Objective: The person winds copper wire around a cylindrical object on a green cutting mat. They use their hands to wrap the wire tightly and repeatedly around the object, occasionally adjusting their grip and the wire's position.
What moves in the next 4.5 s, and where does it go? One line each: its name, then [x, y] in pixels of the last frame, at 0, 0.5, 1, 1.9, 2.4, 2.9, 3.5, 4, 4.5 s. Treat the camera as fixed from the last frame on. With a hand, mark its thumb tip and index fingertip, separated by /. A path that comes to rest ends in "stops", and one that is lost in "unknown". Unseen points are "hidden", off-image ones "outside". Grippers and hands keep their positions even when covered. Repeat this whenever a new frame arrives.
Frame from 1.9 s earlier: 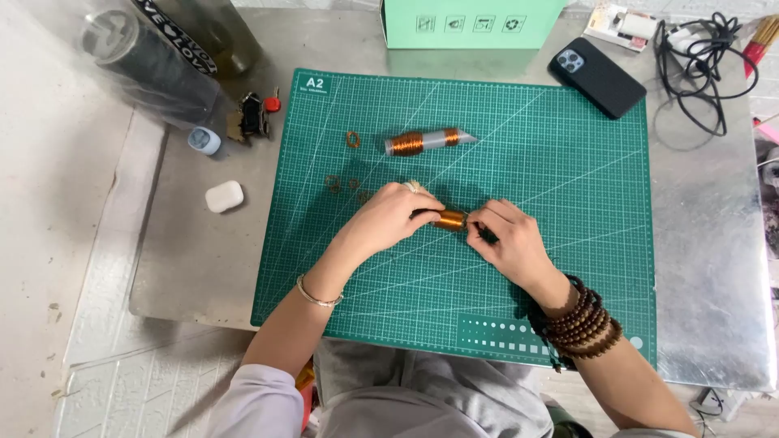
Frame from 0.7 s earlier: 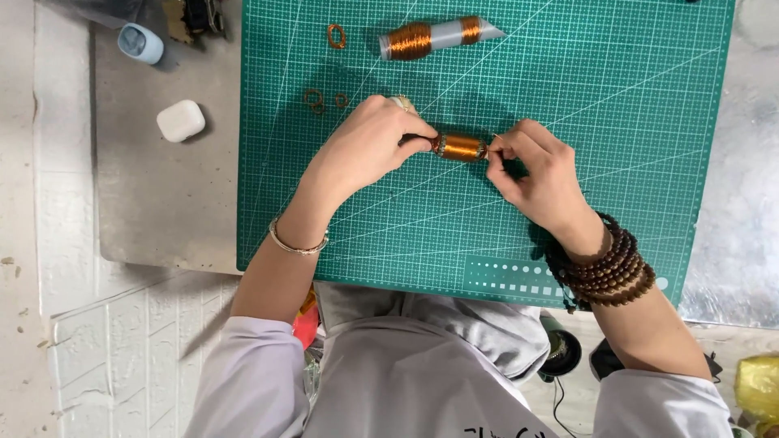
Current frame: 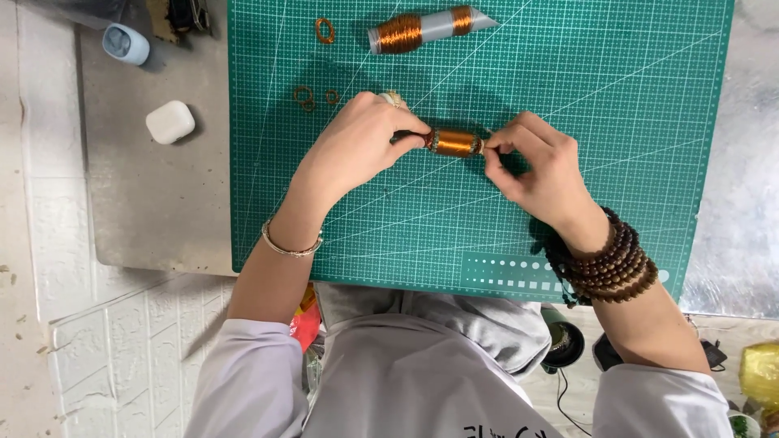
left hand: [420, 146]/[426, 143] [417, 147]/[422, 147] [418, 146]/[419, 145] [493, 175]/[489, 135] [482, 177]/[467, 174] [477, 179]/[470, 170] [474, 170]/[466, 167] [458, 166]/[449, 166] [464, 170]/[469, 152]
right hand: [488, 145]/[487, 148] [461, 179]/[468, 194] [425, 243]/[436, 251] [399, 334]/[377, 293] [399, 355]/[359, 316] [503, 149]/[493, 129] [491, 174]/[485, 140] [482, 168]/[475, 144] [506, 147]/[505, 150]

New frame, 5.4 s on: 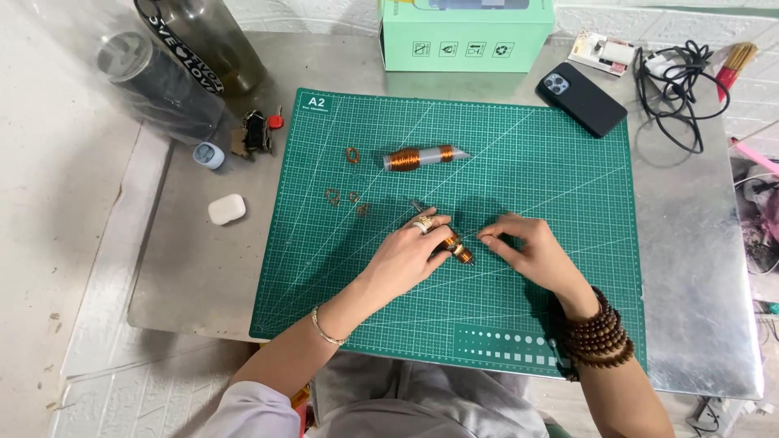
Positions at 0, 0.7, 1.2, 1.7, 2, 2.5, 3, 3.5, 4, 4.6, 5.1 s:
left hand: [448, 252]/[448, 243] [450, 252]/[448, 243] [451, 258]/[449, 241] [446, 255]/[453, 230] [457, 253]/[452, 229] [452, 234]/[456, 225] [452, 230]/[463, 228] [458, 239]/[461, 229] [460, 241]/[460, 226] [459, 238]/[459, 225] [463, 246]/[467, 236]
right hand: [487, 241]/[478, 239] [497, 235]/[486, 238] [583, 186]/[573, 187] [652, 182]/[657, 176] [610, 177]/[685, 160] [458, 255]/[458, 248] [467, 236]/[466, 231] [472, 234]/[468, 235] [465, 233]/[469, 239] [468, 234]/[471, 238] [471, 243]/[476, 247]

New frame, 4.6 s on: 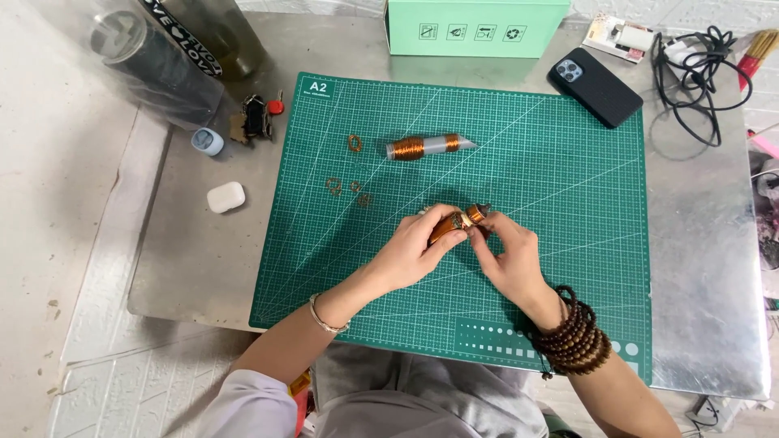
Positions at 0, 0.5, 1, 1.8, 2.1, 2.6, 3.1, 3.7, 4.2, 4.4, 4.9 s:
copper-wound cylinder with metal shaft: [447, 226] [451, 231] [454, 233] [445, 226] [437, 218] [384, 192] [345, 173] [272, 153] [441, 213] [444, 216] [445, 230]
left hand: [462, 233]/[462, 219] [466, 241]/[470, 230] [468, 243]/[473, 231] [449, 235]/[462, 225] [436, 219]/[451, 210] [378, 180]/[400, 175] [333, 162]/[360, 153] [250, 144]/[281, 126] [441, 218]/[452, 210] [447, 219]/[457, 213] [456, 251]/[463, 221]
right hand: [471, 228]/[474, 232] [475, 237]/[479, 242] [490, 232]/[492, 237] [520, 215]/[519, 217] [540, 207]/[541, 208] [570, 195]/[573, 197] [603, 187]/[609, 190] [687, 185]/[687, 188] [461, 237]/[465, 199] [466, 231]/[461, 214] [474, 241]/[470, 235]

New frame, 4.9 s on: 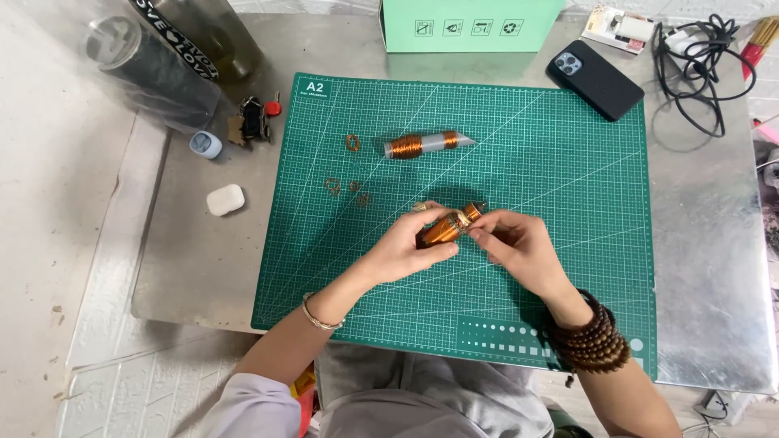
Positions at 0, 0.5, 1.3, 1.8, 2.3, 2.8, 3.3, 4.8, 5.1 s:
left hand: [456, 250]/[463, 219] [444, 231]/[451, 211] [444, 245]/[447, 212] [442, 230]/[445, 212] [434, 234]/[437, 209] [440, 237]/[444, 210] [439, 238]/[441, 217] [450, 240]/[448, 222] [449, 238]/[446, 220]
right hand: [474, 238]/[470, 232] [480, 233]/[477, 231] [482, 232]/[478, 227] [478, 226]/[476, 223] [473, 221]/[474, 223] [466, 231]/[464, 228] [481, 245]/[479, 244] [456, 227]/[461, 232] [465, 235]/[461, 233]

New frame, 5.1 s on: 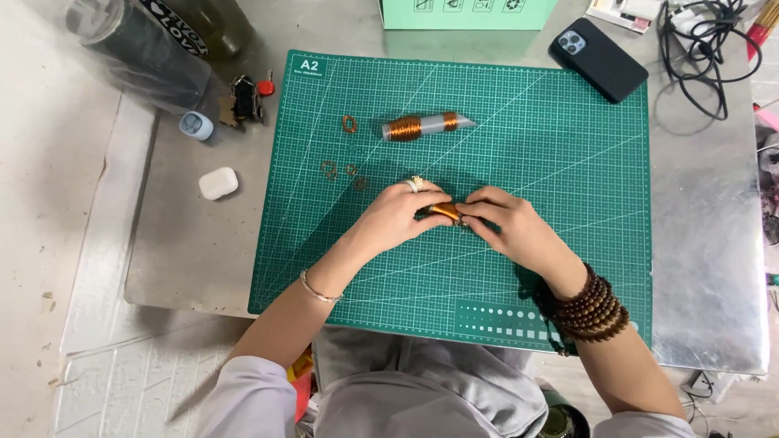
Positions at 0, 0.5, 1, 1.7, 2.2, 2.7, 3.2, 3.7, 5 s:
copper-wound cylinder with metal shaft: [446, 212] [444, 217] [445, 216] [446, 222] [445, 221] [451, 224] [454, 233] [452, 231] [435, 209]
left hand: [450, 221]/[448, 203] [455, 236]/[452, 203] [451, 229]/[449, 208] [450, 238]/[453, 218] [444, 233]/[449, 222] [445, 237]/[451, 223] [452, 249]/[466, 227] [451, 246]/[466, 227] [442, 221]/[456, 192]
right hand: [467, 218]/[463, 216] [462, 223]/[456, 217] [462, 218]/[464, 221] [477, 232]/[479, 240] [538, 180]/[532, 189] [541, 192]/[515, 185] [533, 229]/[508, 220] [631, 153]/[623, 108] [481, 203]/[475, 200]

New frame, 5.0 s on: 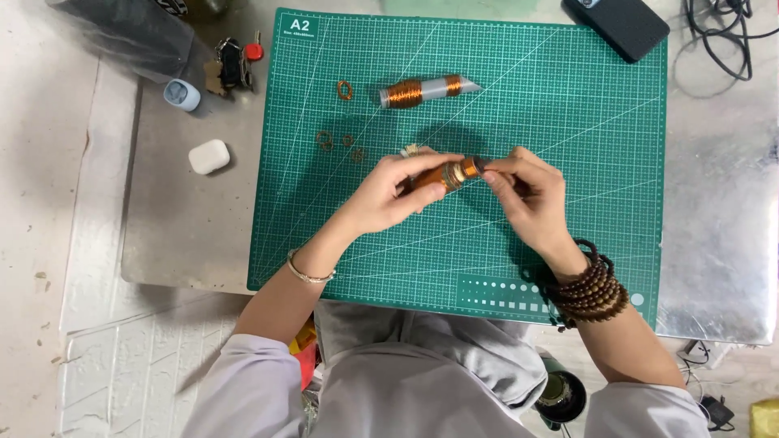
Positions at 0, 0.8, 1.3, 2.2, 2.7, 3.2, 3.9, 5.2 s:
copper-wound cylinder with metal shaft: [436, 179] [450, 187] [454, 180] [448, 166] [449, 168] [448, 178] [453, 194] [458, 200]
left hand: [443, 191]/[457, 160] [441, 191]/[453, 173] [441, 175]/[456, 172] [441, 169]/[464, 164] [440, 170]/[445, 152] [445, 188]/[449, 162] [445, 210]/[450, 180] [446, 193]/[441, 195]
right hand: [485, 171]/[478, 169] [499, 171]/[499, 171] [514, 171]/[509, 175] [484, 179]/[478, 170] [465, 191]/[465, 190] [470, 182]/[474, 169] [459, 202]/[468, 206] [461, 218]/[457, 190]

